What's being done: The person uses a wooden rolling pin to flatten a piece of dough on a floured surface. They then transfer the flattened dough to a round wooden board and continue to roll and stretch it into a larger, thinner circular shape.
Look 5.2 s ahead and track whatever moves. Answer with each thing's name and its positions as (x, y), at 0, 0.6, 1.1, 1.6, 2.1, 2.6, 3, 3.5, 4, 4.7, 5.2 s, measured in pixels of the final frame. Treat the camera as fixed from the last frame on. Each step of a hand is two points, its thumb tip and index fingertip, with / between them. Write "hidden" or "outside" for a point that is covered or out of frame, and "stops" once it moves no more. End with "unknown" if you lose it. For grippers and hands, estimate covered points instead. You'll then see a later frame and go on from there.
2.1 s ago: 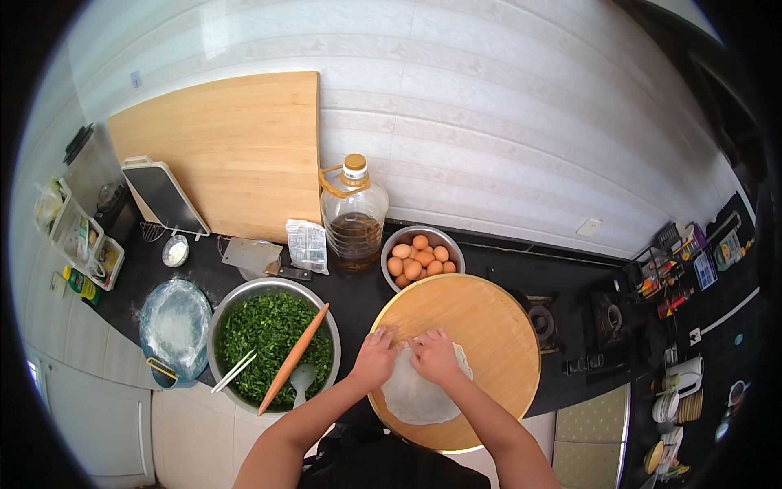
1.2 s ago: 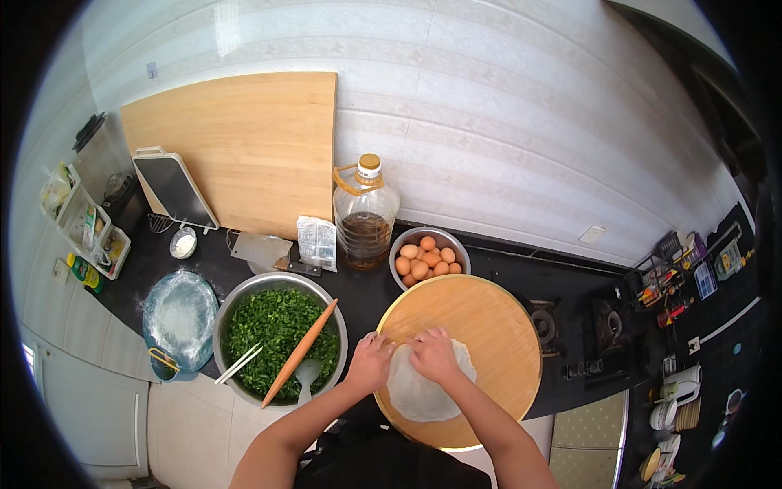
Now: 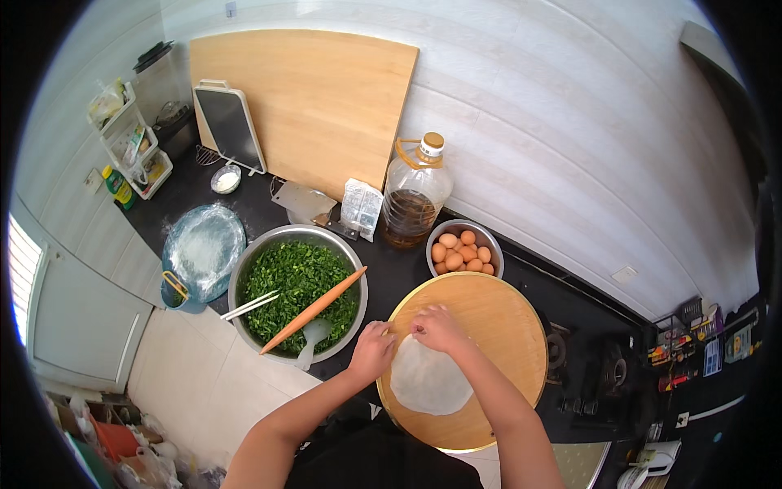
left hand: (393, 345)/(397, 337) (397, 350)/(409, 336) (384, 356)/(391, 345) (390, 361)/(402, 341) (383, 359)/(391, 349) (387, 360)/(395, 347) (387, 363)/(397, 348) (386, 369)/(394, 351) (383, 367)/(389, 354) (384, 353)/(383, 349) (391, 348)/(390, 347)
right hand: (416, 333)/(418, 332) (429, 339)/(418, 334) (408, 336)/(409, 334) (415, 342)/(412, 341) (408, 343)/(406, 340) (411, 347)/(407, 344) (404, 347)/(404, 346) (410, 351)/(406, 347) (410, 357)/(401, 350) (429, 385)/(422, 373) (392, 376)/(397, 371)

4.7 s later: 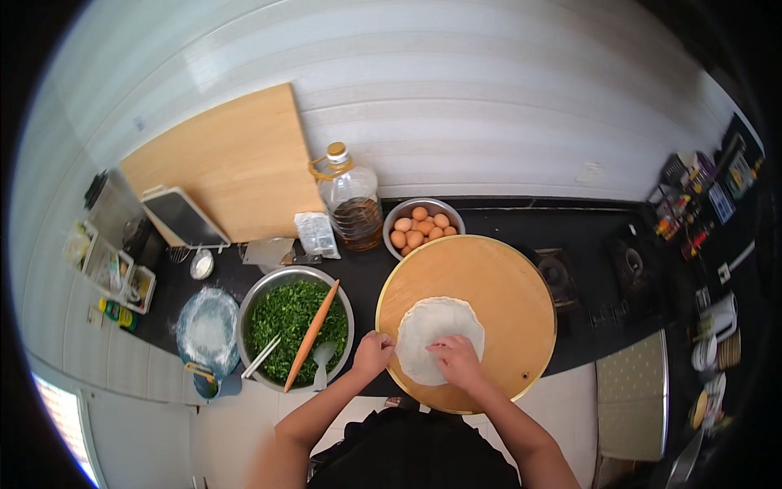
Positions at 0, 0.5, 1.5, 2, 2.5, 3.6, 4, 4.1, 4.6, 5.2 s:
left hand: (391, 348)/(389, 345) (396, 341)/(396, 341) (390, 345)/(393, 341) (390, 343)/(395, 340) (398, 347)/(397, 341) (407, 342)/(406, 337) (400, 351)/(402, 342) (403, 354)/(405, 345) (403, 363)/(403, 358) (405, 362)/(404, 358)
right hand: (441, 358)/(428, 350) (405, 365)/(407, 358) (401, 349)/(404, 351) (401, 352)/(405, 351) (406, 352)/(408, 350) (400, 359)/(412, 350) (408, 357)/(414, 353) (411, 359)/(416, 355) (414, 375)/(419, 373) (409, 370)/(415, 368)

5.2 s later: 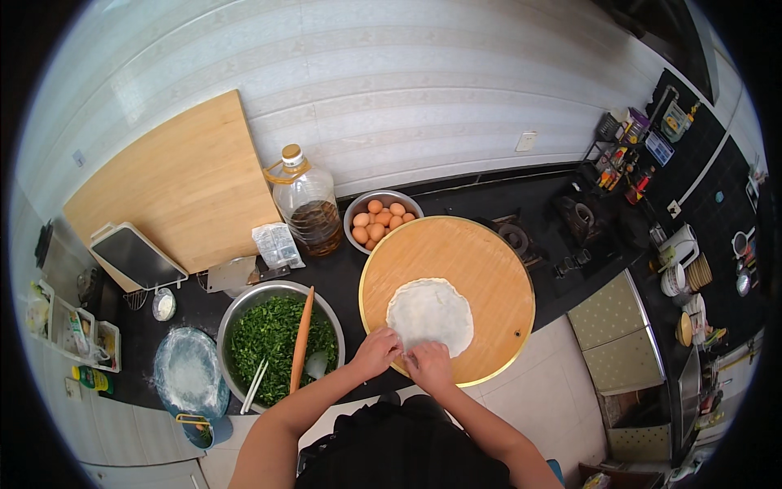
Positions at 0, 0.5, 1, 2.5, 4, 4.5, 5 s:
left hand: (399, 353)/(397, 349) (400, 357)/(399, 351) (402, 354)/(399, 350) (408, 364)/(405, 357) (423, 361)/(420, 356) (428, 362)/(424, 357) (431, 360)/(427, 355)
right hand: (406, 359)/(412, 356) (407, 360)/(411, 357) (412, 367)/(408, 355) (426, 369)/(430, 365) (435, 364)/(439, 358) (440, 362)/(447, 356) (451, 358)/(459, 349)

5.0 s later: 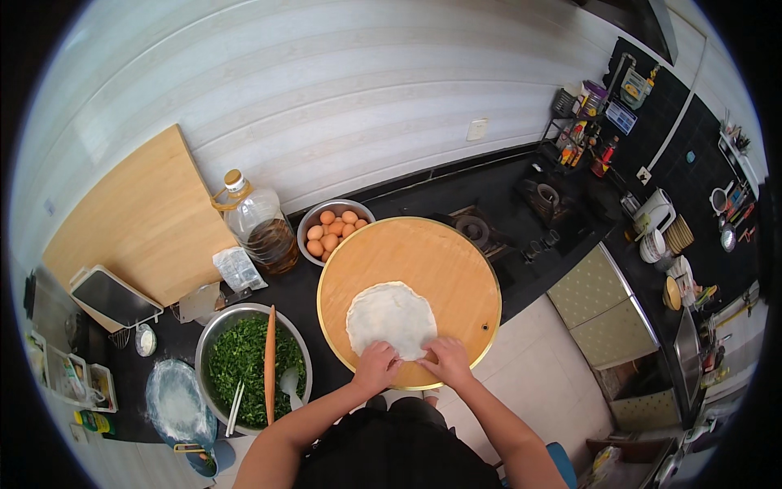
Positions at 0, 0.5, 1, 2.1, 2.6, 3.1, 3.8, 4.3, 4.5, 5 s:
left hand: (400, 364)/(396, 359) (414, 362)/(413, 357) (421, 357)/(419, 352) (426, 342)/(424, 334) (426, 332)/(421, 327) (421, 332)/(420, 323) (421, 338)/(423, 324) (422, 338)/(423, 324) (422, 338)/(424, 323) (353, 322)/(347, 305)
right hand: (421, 359)/(427, 350) (429, 358)/(433, 351) (432, 351)/(437, 344) (432, 331)/(439, 322) (426, 319)/(430, 314) (427, 316)/(430, 311) (423, 308)/(425, 305) (418, 307)/(418, 303) (420, 306)/(418, 304) (430, 308)/(420, 295)

